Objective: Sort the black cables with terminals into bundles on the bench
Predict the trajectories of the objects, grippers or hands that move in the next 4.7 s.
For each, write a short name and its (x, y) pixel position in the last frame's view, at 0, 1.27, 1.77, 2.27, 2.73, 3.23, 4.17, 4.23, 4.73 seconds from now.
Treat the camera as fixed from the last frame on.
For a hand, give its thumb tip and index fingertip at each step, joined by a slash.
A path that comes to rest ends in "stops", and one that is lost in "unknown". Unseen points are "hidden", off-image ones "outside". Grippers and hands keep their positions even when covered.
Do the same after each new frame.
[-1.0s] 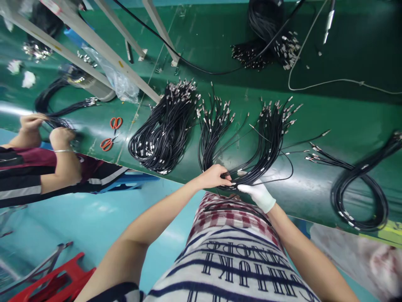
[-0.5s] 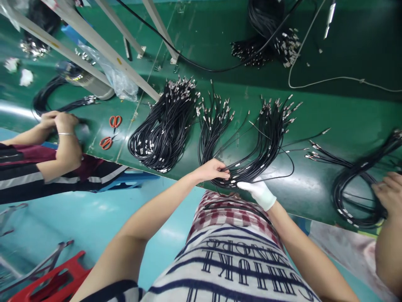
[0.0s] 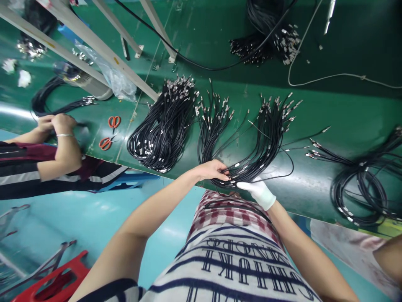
small bundle of black cables: hidden hidden hidden (217, 61) (233, 196) (280, 194) (324, 222) (322, 220) (367, 252)
U-shaped bundle of black cables: (239, 176) (239, 176) (238, 177) (235, 190) stops
left hand: (231, 182)/(229, 179) (234, 179)/(230, 179) (234, 176)/(229, 177) (199, 93)/(160, 103) (229, 211)/(222, 214) (249, 172)/(244, 154) unknown
right hand: (238, 185)/(235, 176) (239, 185)/(237, 173) (239, 180)/(239, 176) (236, 181)/(234, 191) (256, 140)/(244, 143) (287, 159)/(271, 157) (310, 178)/(294, 175) (309, 178)/(294, 175) (397, 186)/(349, 197)

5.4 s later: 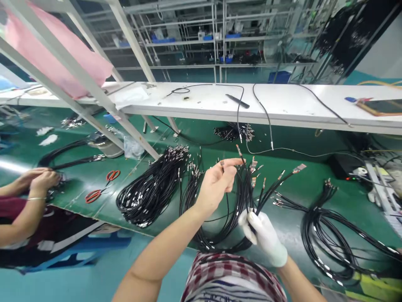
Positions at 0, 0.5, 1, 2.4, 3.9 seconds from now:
small bundle of black cables: (244, 235) (252, 236) (250, 238) (255, 241) (179, 208)
left hand: (235, 164)/(243, 162) (239, 159)/(238, 173) (258, 174)/(256, 182) (268, 193)/(267, 199) (191, 178)/(191, 182)
right hand: (247, 213)/(239, 225) (253, 211)/(247, 207) (253, 213)/(245, 213) (266, 204)/(253, 201) (243, 198)/(244, 196)

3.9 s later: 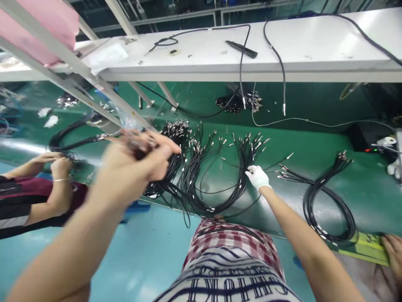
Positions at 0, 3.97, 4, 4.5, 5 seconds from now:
small bundle of black cables: (166, 185) (282, 222) (283, 224) (286, 220) (286, 220)
left hand: (178, 151)/(180, 156) (275, 192)/(266, 198) (275, 194)/(266, 200) (271, 193)/(269, 183) (270, 182)/(268, 165)

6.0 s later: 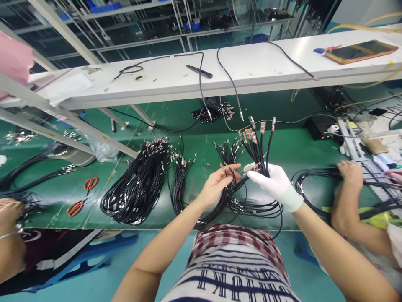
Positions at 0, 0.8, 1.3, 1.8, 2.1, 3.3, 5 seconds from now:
small bundle of black cables: (254, 207) (258, 209) (260, 211) (258, 210) (265, 213) (246, 197) (251, 213)
left hand: (234, 177)/(240, 167) (250, 182)/(249, 180) (248, 177)/(251, 176) (246, 177)/(251, 176) (255, 188)/(258, 179) (185, 115)/(187, 123) (233, 170)/(236, 180)
right hand: (247, 172)/(245, 171) (255, 169)/(250, 165) (251, 171)/(246, 162) (247, 175)/(244, 167) (246, 180)/(243, 171) (322, 147)/(306, 162) (282, 170)/(273, 168)

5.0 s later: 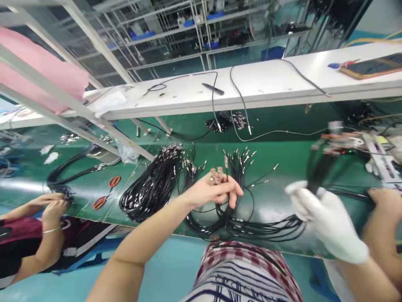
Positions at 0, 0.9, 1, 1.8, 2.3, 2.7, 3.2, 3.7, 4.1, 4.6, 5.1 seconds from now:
small bundle of black cables: (251, 228) (262, 215) (264, 215) (260, 228) (258, 216) (297, 225) (287, 212) (268, 213) (265, 205) (265, 200) (262, 196)
U-shaped bundle of black cables: (207, 228) (207, 228) (207, 228) (207, 228) (207, 228) (207, 228) (200, 211) (196, 214) (196, 214) (196, 214) (183, 226)
left hand: (235, 183)/(238, 193) (259, 191)/(259, 206) (235, 172)/(235, 191) (263, 159)/(256, 153) (363, 175)/(358, 181) (301, 188)/(296, 175) (219, 193)/(221, 184) (264, 200)/(264, 183) (265, 188)/(274, 182) (247, 195)/(241, 178) (184, 238)/(185, 229)
right hand: (285, 187)/(277, 184) (271, 180)/(260, 176) (293, 184)/(277, 186) (290, 206)/(281, 206) (248, 219)/(243, 196) (298, 198)/(290, 198) (279, 188)/(277, 193) (275, 208)/(275, 196) (279, 200)/(277, 194) (273, 198)/(275, 190) (215, 217)/(217, 213)

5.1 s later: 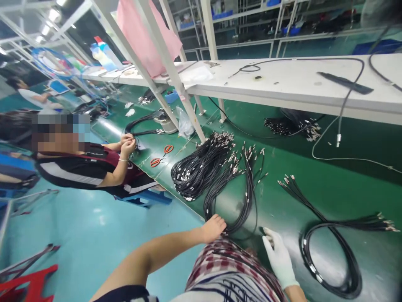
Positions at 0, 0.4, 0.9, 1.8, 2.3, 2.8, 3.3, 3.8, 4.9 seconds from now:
U-shaped bundle of black cables: (226, 225) (230, 219) (237, 228) (236, 230) (244, 215) (244, 215) (244, 215) (244, 215) hidden
large pile of black cables: (200, 168) (200, 168) (196, 163) (194, 158) (193, 174) (190, 170) (187, 166) (189, 165) (202, 170)
left hand: (222, 236)/(224, 227) (231, 236)/(233, 226) (206, 181)/(211, 173) (193, 161)/(186, 155) (196, 177)/(192, 177) (188, 148)/(190, 150) (195, 137)/(200, 136) (189, 160)/(189, 159) (173, 165)/(178, 159)
right hand: (266, 237)/(265, 231) (261, 228)/(243, 225) (254, 222)/(253, 219) (248, 221)/(247, 219) (227, 199)/(231, 202) unknown

